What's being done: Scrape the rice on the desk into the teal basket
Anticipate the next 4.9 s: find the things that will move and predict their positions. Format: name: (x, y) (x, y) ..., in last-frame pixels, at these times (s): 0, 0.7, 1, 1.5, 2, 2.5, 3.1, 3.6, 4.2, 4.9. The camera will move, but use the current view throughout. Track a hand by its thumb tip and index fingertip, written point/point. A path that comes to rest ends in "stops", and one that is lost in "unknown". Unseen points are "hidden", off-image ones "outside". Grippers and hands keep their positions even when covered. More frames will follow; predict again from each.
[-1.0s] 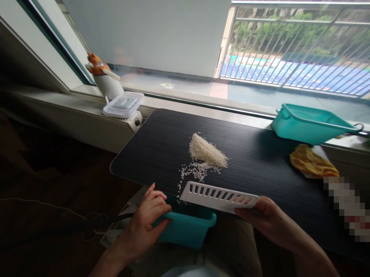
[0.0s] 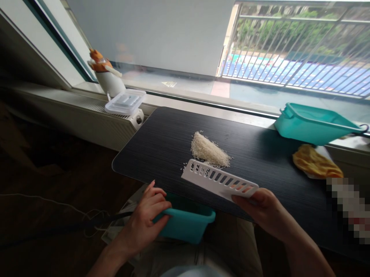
white slotted plastic scraper: (219, 180) (213, 175) (212, 167) (216, 178) (215, 192) (205, 175) (242, 176) (240, 179) (237, 178) (228, 198)
teal plastic basket: (185, 219) (184, 219) (184, 219) (184, 219) (183, 218) (180, 217) (195, 225) stops
left hand: (166, 211)/(172, 211) (166, 211)/(172, 211) (166, 211)/(172, 212) (165, 211)/(171, 211) (165, 211)/(169, 211) (162, 211)/(167, 211) (175, 213)/(180, 215) (179, 215)/(185, 216) (179, 215)/(184, 217) (177, 216)/(182, 217)
right hand: (232, 198)/(223, 193) (226, 193)/(219, 187) (224, 187)/(218, 185) (228, 195)/(220, 188) (230, 206)/(221, 201) (217, 191)/(210, 186) (250, 196)/(244, 188) (252, 198)/(245, 191) (248, 195)/(241, 189) (245, 210)/(235, 203)

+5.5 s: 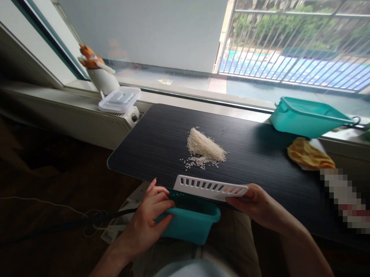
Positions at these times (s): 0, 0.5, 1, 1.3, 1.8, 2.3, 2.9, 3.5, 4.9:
white slotted plastic scraper: (210, 189) (254, 176) (254, 168) (242, 178) (259, 199) (249, 185) (273, 211) (263, 205) (260, 203)
teal plastic basket: (190, 219) (198, 223) (210, 228) (208, 228) (209, 227) (209, 228) (214, 230) (214, 230) (211, 227)
left hand: (170, 210)/(176, 209) (177, 213)/(184, 214) (185, 217)/(193, 217) (185, 216)/(193, 216) (186, 216)/(193, 217) (187, 216)/(193, 216) (192, 218)/(198, 221) (192, 218)/(197, 221) (190, 216)/(196, 219)
right hand: (227, 196)/(218, 193) (263, 191)/(257, 185) (264, 183)/(257, 177) (254, 194)/(246, 189) (275, 213)/(266, 204) (263, 203)/(254, 197) (290, 231)/(279, 221) (279, 224)/(268, 213) (275, 223)/(264, 212)

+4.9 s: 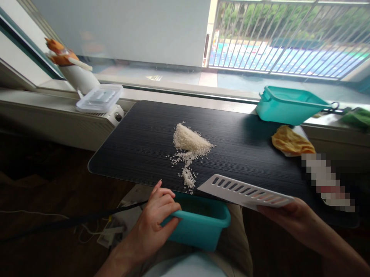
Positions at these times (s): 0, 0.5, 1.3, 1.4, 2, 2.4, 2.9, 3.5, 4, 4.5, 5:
white slotted plastic scraper: (244, 192) (240, 175) (235, 187) (233, 189) (229, 185) (227, 183) (232, 178) (224, 188) (224, 185) (230, 187) (232, 189)
teal plastic basket: (197, 221) (196, 221) (194, 220) (194, 220) (192, 220) (192, 220) (192, 219) (190, 218) stops
left hand: (176, 212)/(181, 215) (174, 213)/(180, 214) (173, 212)/(178, 213) (173, 213)/(178, 214) (172, 213)/(177, 214) (172, 212)/(177, 213) (171, 212)/(176, 213) (169, 212)/(175, 212) stops
right hand: (258, 211)/(248, 201) (249, 193)/(244, 186) (249, 203)/(240, 197) (248, 203)/(240, 199) (243, 199)/(235, 197) (239, 197)/(231, 195) (242, 195)/(234, 189) (238, 198)/(228, 192) (238, 198)/(229, 194) (239, 190)/(230, 187) (243, 194)/(234, 189)

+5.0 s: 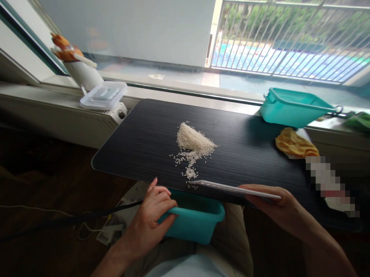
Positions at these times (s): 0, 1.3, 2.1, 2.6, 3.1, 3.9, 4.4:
white slotted plastic scraper: (236, 190) (233, 176) (218, 180) (217, 184) (220, 188) (223, 175) (222, 177)
teal plastic basket: (193, 216) (184, 220) (192, 231) (190, 232) (190, 233) (189, 229) (188, 230)
pile of white rice: (193, 139) (187, 153) (192, 153) (192, 154) (192, 157) (193, 150) (193, 153)
left hand: (172, 209)/(177, 210) (168, 229)/(169, 233) (176, 237)/(180, 235) (173, 236)/(178, 236) (174, 236)/(178, 236) (173, 234)/(176, 231) (173, 233)/(177, 231)
right hand: (247, 195)/(238, 190) (244, 196)/(240, 184) (233, 193)/(229, 183) (232, 196)/(227, 187) (235, 202)/(231, 190) (238, 190)/(234, 179) (236, 192)/(232, 181)

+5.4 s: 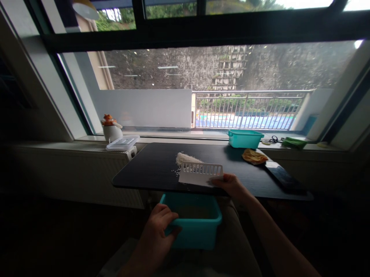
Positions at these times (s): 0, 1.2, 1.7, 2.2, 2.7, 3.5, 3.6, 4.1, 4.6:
white slotted plastic scraper: (201, 174) (212, 169) (208, 175) (205, 176) (203, 167) (209, 174) (209, 179) (206, 176) (196, 178)
right hand: (212, 181)/(209, 178) (222, 178)/(220, 176) (221, 183)/(218, 180) (217, 182)/(214, 179) (213, 175)/(212, 173) (220, 182)/(217, 180) (221, 184)/(217, 182) (218, 183)/(214, 180) (210, 185)/(206, 182)

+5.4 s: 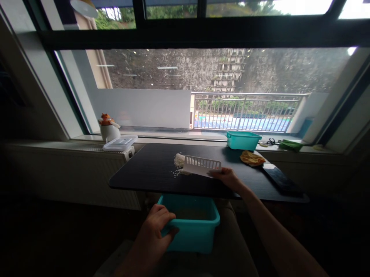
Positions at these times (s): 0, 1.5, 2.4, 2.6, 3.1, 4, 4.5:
white slotted plastic scraper: (202, 166) (211, 173) (215, 181) (212, 180) (211, 177) (211, 180) (204, 179)
right hand: (211, 174)/(210, 172) (221, 181)/(219, 178) (228, 189)/(224, 186) (224, 188)/(220, 185) (222, 186)/(219, 183) (222, 187)/(218, 184) (217, 187)/(214, 185)

